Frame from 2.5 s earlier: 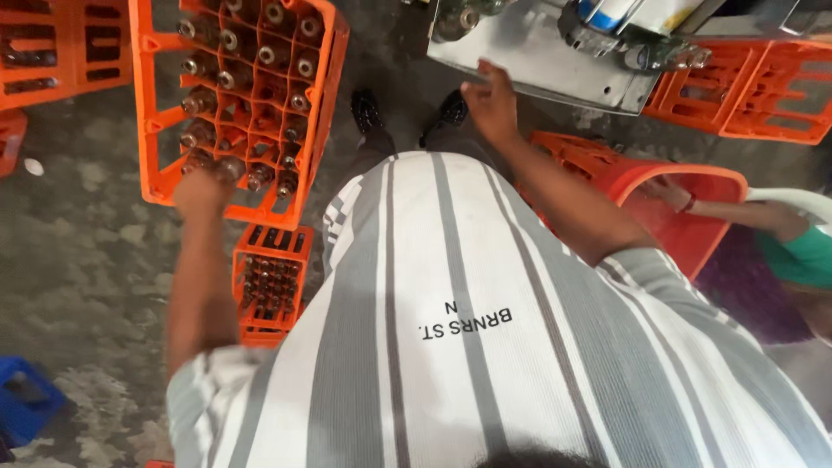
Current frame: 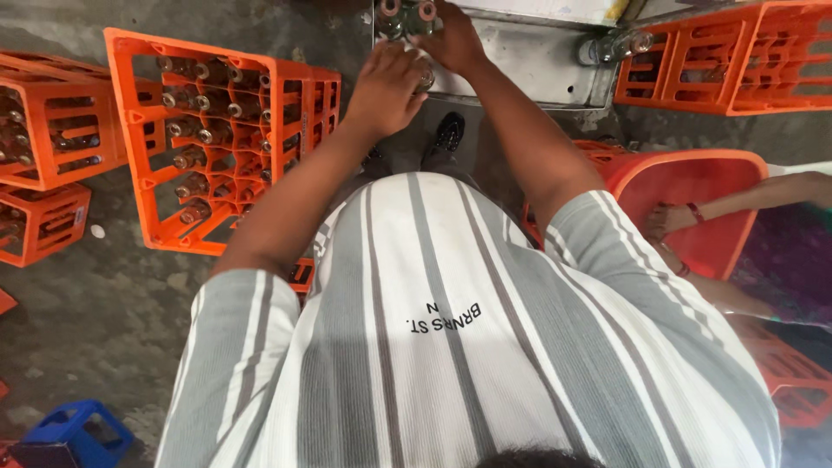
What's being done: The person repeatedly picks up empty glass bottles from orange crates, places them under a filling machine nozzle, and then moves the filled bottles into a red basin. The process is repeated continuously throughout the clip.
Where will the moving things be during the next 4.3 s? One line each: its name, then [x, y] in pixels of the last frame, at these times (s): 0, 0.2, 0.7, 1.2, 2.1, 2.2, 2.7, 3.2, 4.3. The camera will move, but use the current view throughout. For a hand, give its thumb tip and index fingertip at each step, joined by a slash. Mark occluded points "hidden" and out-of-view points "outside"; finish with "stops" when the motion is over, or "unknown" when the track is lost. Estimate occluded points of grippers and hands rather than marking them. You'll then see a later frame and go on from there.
clear glass soda bottle: hidden [390, 57] [391, 60] [391, 70] stops
clear glass soda bottle: hidden hidden hidden hidden outside outside outside [659, 193] [725, 201]
clear glass soda bottle: hidden hidden hidden hidden hidden outside outside [638, 219] [658, 227]
left hand: [422, 94]/[423, 56] [404, 92]/[399, 49] [408, 69]/[405, 37] [400, 88]/[404, 42] outside outside outside [602, 183]/[604, 171] [443, 124]/[427, 88]
right hand: [396, 30]/outside [416, 38]/[430, 8] [400, 84]/[417, 36] [401, 89]/[432, 37] unknown

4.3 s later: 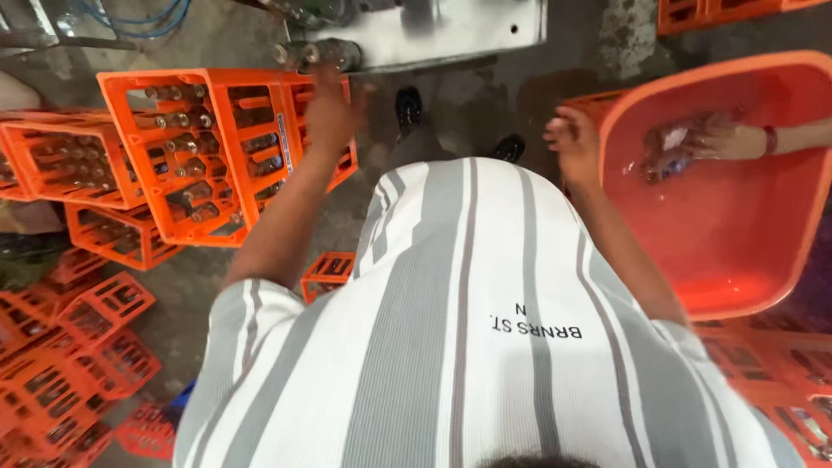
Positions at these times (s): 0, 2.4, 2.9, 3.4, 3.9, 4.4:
clear glass soda bottle: [335, 55] outside hidden hidden hidden hidden
left hand: [372, 88]/[347, 56] outside [300, 45]/[301, 26] [312, 34]/[314, 14] [391, 72]/[392, 53] [254, 148]/[239, 147]
right hand: [554, 122]/[557, 111] outside unknown

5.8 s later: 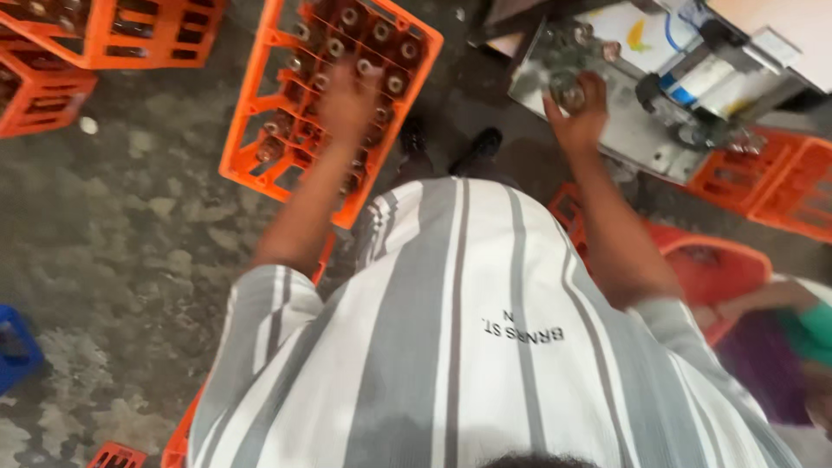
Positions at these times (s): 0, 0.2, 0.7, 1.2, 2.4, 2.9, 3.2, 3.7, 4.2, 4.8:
clear glass soda bottle: [568, 94] [551, 73] [536, 76] stops
clear glass soda bottle: hidden hidden [335, 107] [578, 111] [559, 89] stops
clear glass soda bottle: hidden hidden hidden hidden [496, 136] [682, 171] [700, 171] [699, 167] [690, 163] [690, 163]
left hand: [385, 69]/[360, 49] [350, 80]/[318, 63] [347, 103]/[331, 82] [437, 92]/[425, 74] [523, 134]/[517, 112] [491, 138]/[489, 119] [493, 138]/[489, 124] [506, 146]/[502, 130] [507, 169]/[508, 153] [549, 215]/[544, 197]
right hand: [540, 87]/[576, 61] [522, 63]/[564, 42] [491, 127]/[512, 95] [544, 112]/[581, 88] [482, 157]/[506, 114] [694, 149]/[734, 164] [720, 146]/[757, 176] [706, 149]/[773, 164] [581, 220]/[589, 221] [648, 204]/[646, 206]

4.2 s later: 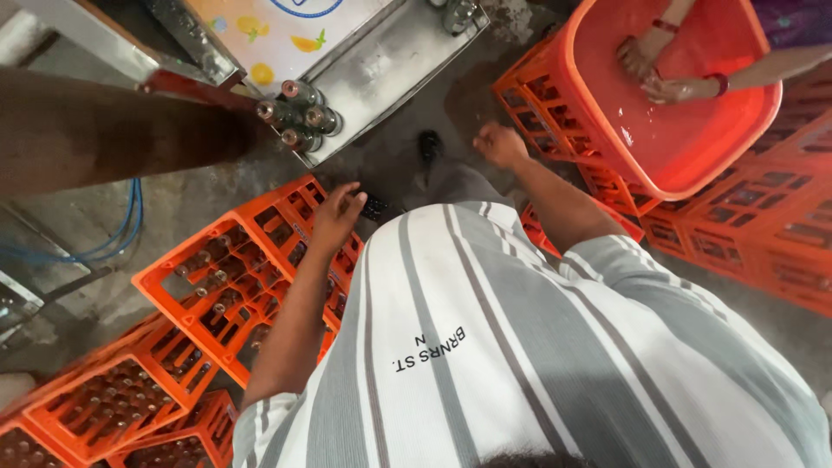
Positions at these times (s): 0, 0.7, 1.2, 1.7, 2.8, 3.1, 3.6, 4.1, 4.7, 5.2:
clear glass soda bottle: hidden hidden hidden hidden hidden outside [621, 96] [631, 69] [631, 69] hidden
clear glass soda bottle: hidden hidden hidden hidden outside outside [603, 67] [616, 29] stops
clear glass soda bottle: [300, 139] [300, 139] [300, 139] [300, 139] hidden hidden hidden hidden [294, 125] [347, 74]
left hand: [363, 197]/[357, 185] [426, 178]/[415, 169] [427, 194]/[414, 189] [404, 183]/[391, 177] outside [273, 17]/outside [646, 46]/[623, 64] [604, 74]/[592, 51] [315, 86]/[285, 87] [321, 66]/[306, 47]
right hand: [465, 137]/[476, 127] [480, 68]/[488, 65] [461, 2]/outside [460, 99]/[463, 92] outside outside [611, 88]/[630, 103] [658, 59]/[651, 55] [475, 86]/[469, 76] [374, 112]/[340, 53]

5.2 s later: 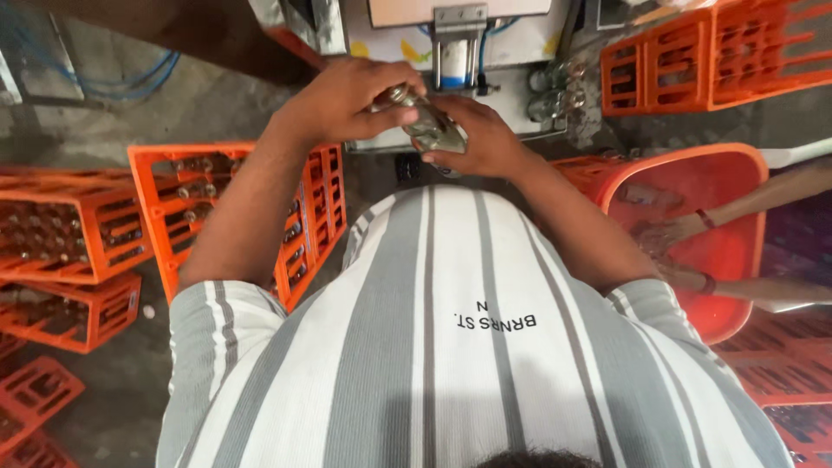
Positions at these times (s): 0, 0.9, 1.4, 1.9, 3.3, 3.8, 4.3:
left hand: [413, 117]/[411, 92] [386, 76]/[366, 57] [374, 121]/[357, 108] [354, 121]/[350, 103] [388, 114]/[384, 92] [433, 168]/[425, 148] [385, 206]/[369, 191]

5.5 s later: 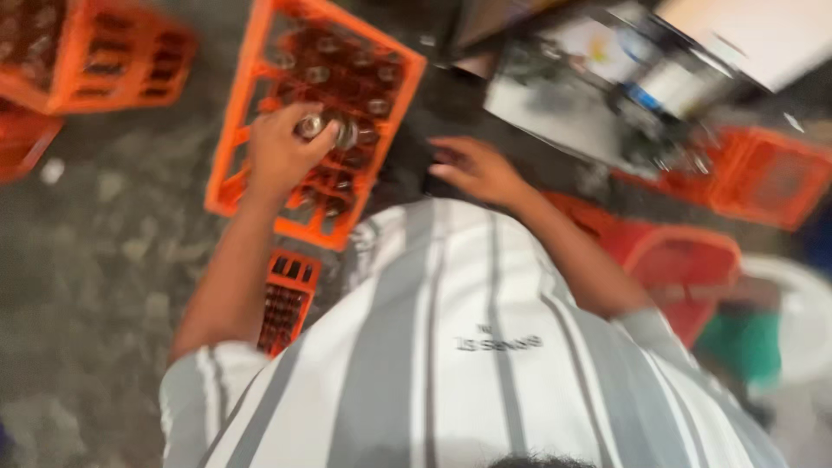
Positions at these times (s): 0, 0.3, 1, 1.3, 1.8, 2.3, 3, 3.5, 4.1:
clear glass soda bottle: [326, 130] [497, 139] [513, 91] stops
clear glass soda bottle: hidden hidden [312, 75] [348, 104] [544, 120] [538, 98] stops
left hand: [335, 125]/[317, 106] [476, 134]/[465, 106] [332, 65]/[307, 62] [352, 100]/[340, 81] [472, 133]/[471, 103] [376, 145]/[366, 130] [379, 133]/[369, 114] [374, 133]/[356, 105] [385, 139]/[350, 118]
right hand: [438, 171]/[435, 143] [476, 149]/[498, 116] [492, 93]/[538, 71] [457, 157]/[465, 134] [524, 113]/[548, 103] [516, 83]/[545, 68] [522, 176]/[535, 159] [517, 211]/[524, 200] [557, 223]/[562, 216]

